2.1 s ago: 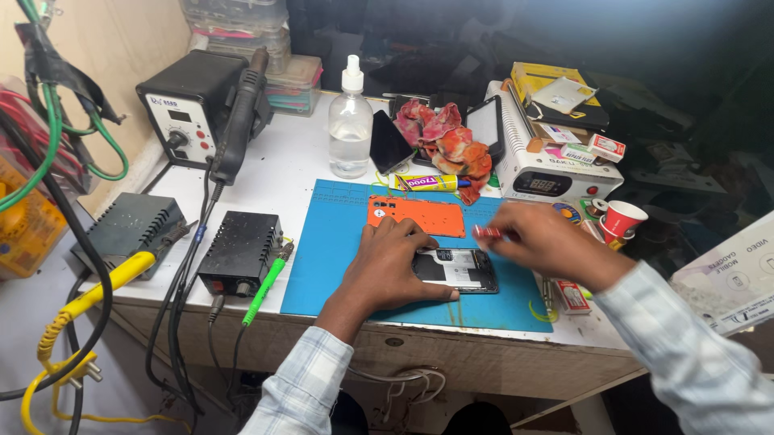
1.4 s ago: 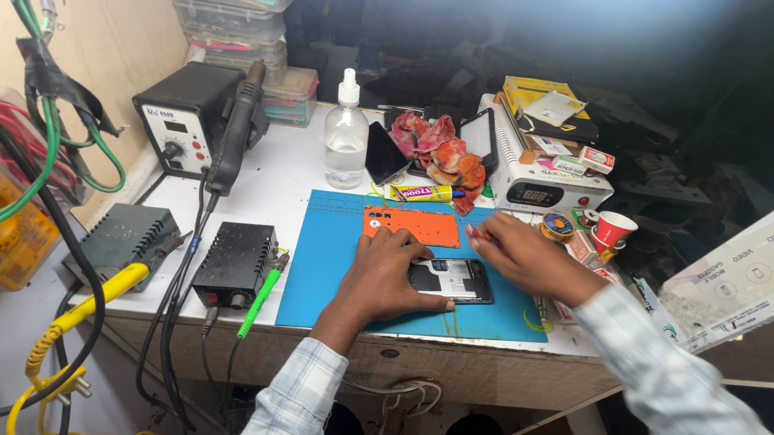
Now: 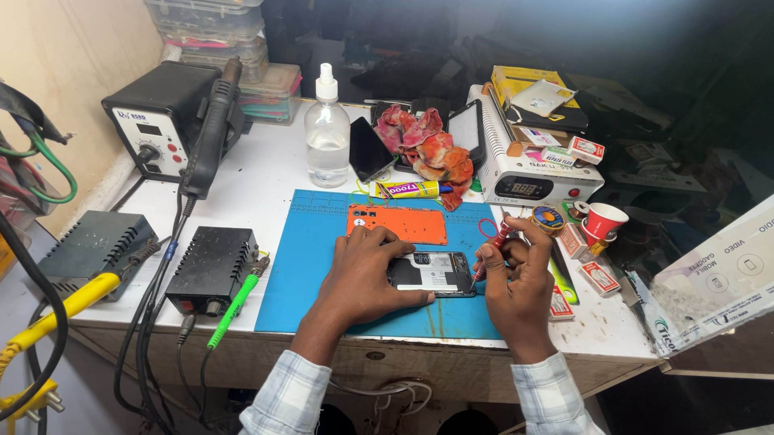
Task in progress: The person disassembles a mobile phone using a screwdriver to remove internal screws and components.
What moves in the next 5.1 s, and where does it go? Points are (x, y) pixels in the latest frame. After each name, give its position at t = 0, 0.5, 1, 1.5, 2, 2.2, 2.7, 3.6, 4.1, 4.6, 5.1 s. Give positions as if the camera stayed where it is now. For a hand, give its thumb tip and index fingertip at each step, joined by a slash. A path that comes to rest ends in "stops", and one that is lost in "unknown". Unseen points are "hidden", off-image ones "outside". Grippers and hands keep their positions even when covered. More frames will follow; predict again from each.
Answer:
left hand: (429, 307)/(409, 253) (427, 305)/(407, 254) (428, 304)/(406, 251) (440, 308)/(432, 258) (465, 294)/(462, 291) (457, 298)/(461, 285) (453, 305)/(456, 282) (355, 229)/(331, 220) (413, 299)/(384, 244) (417, 309)/(386, 251) (416, 308)/(386, 251)

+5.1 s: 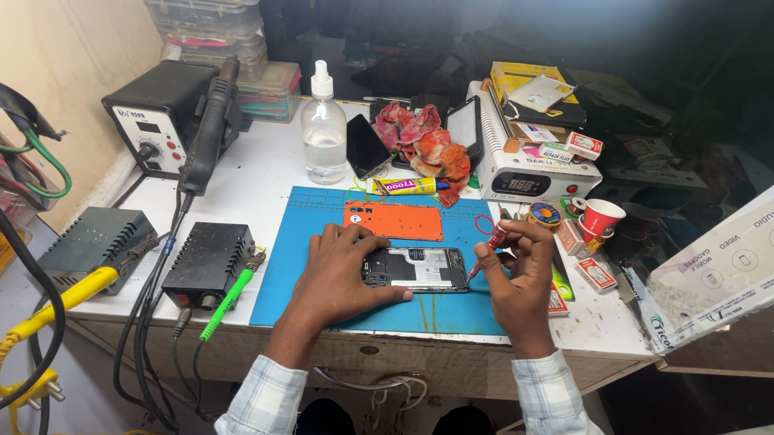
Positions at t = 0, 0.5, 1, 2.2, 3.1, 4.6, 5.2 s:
red precision screwdriver: (487, 250) (513, 226) (476, 279) (451, 212) (484, 236) (477, 235) (476, 235)
right hand: (479, 249)/(502, 224) (512, 231)/(520, 204) (475, 289)/(471, 278) (450, 229)/(458, 218) (477, 228)/(509, 208) (460, 243)/(488, 207) (470, 238)/(486, 207)

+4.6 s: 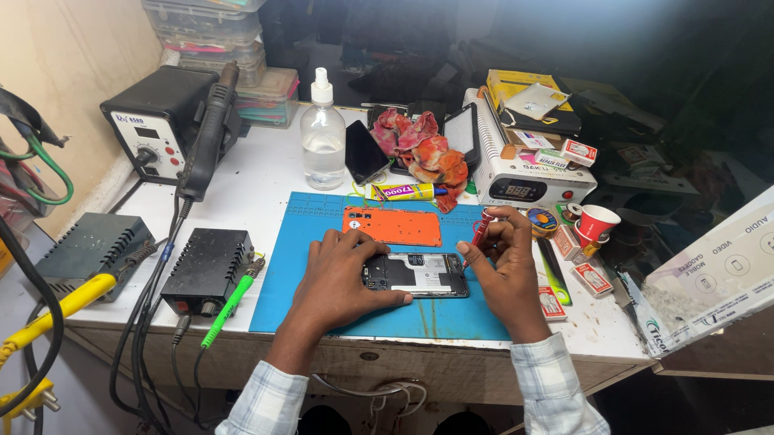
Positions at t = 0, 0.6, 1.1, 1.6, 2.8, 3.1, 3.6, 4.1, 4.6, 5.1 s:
red precision screwdriver: (478, 239) (477, 239) (477, 238) (481, 239) (478, 241) (476, 237) (478, 240) (485, 242) (484, 241) (490, 225)
right hand: (460, 246)/(489, 211) (470, 242)/(487, 211) (470, 241)/(489, 210) (472, 240)/(494, 213) (463, 251)/(494, 211) (475, 247)/(491, 209) (480, 242)/(492, 213) (480, 240)/(500, 216) (480, 241)/(504, 217) (498, 228)/(491, 207)

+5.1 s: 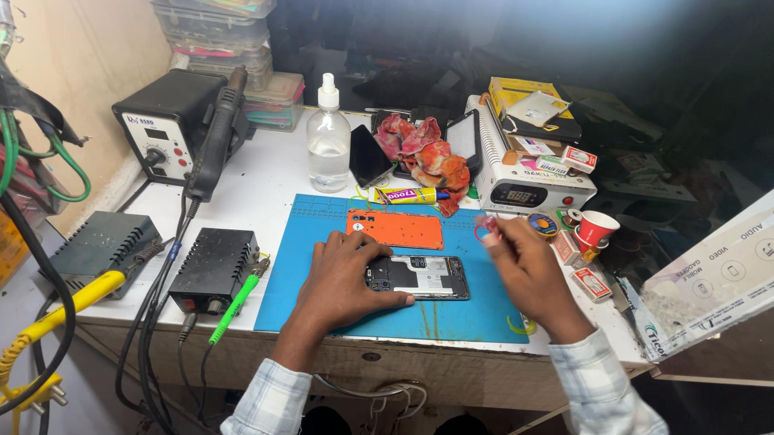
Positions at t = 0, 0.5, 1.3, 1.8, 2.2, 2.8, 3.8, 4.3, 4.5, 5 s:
red precision screwdriver: (491, 230) (474, 270) (462, 195) (495, 242) (496, 245) (498, 223) (473, 230) (467, 228) stops
right hand: (499, 233)/(492, 212) (462, 281)/(467, 269) (451, 203)/(453, 195) (480, 233)/(476, 232) (476, 236)/(475, 243) (497, 213)/(516, 204) (467, 221)/(486, 205) (453, 230)/(475, 206) stops

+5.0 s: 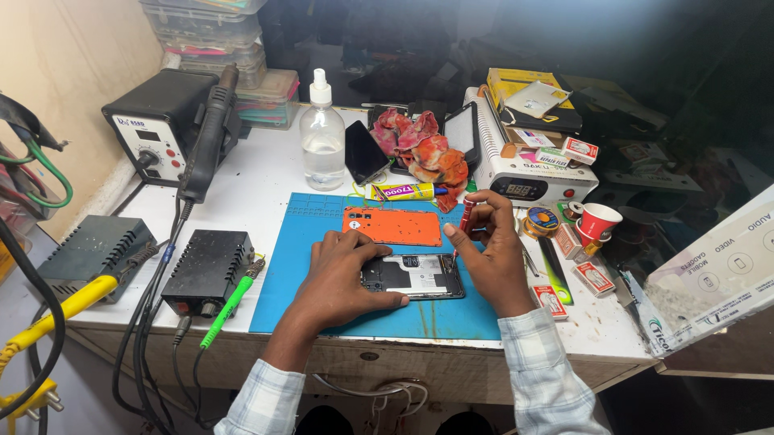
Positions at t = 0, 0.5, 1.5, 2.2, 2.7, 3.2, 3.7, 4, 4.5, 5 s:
red precision screwdriver: (466, 222) (466, 220) (467, 229) (467, 228) (472, 228) (500, 195) (495, 190) (517, 175) (469, 212) (466, 215)
right hand: (448, 229)/(468, 197) (457, 223)/(468, 198) (474, 221)/(479, 203) (478, 217)/(484, 202) (459, 222)/(487, 199) (486, 196)/(469, 185) (488, 188)/(467, 185) (519, 163)/(539, 156) (458, 206)/(487, 185) (453, 210)/(480, 189)

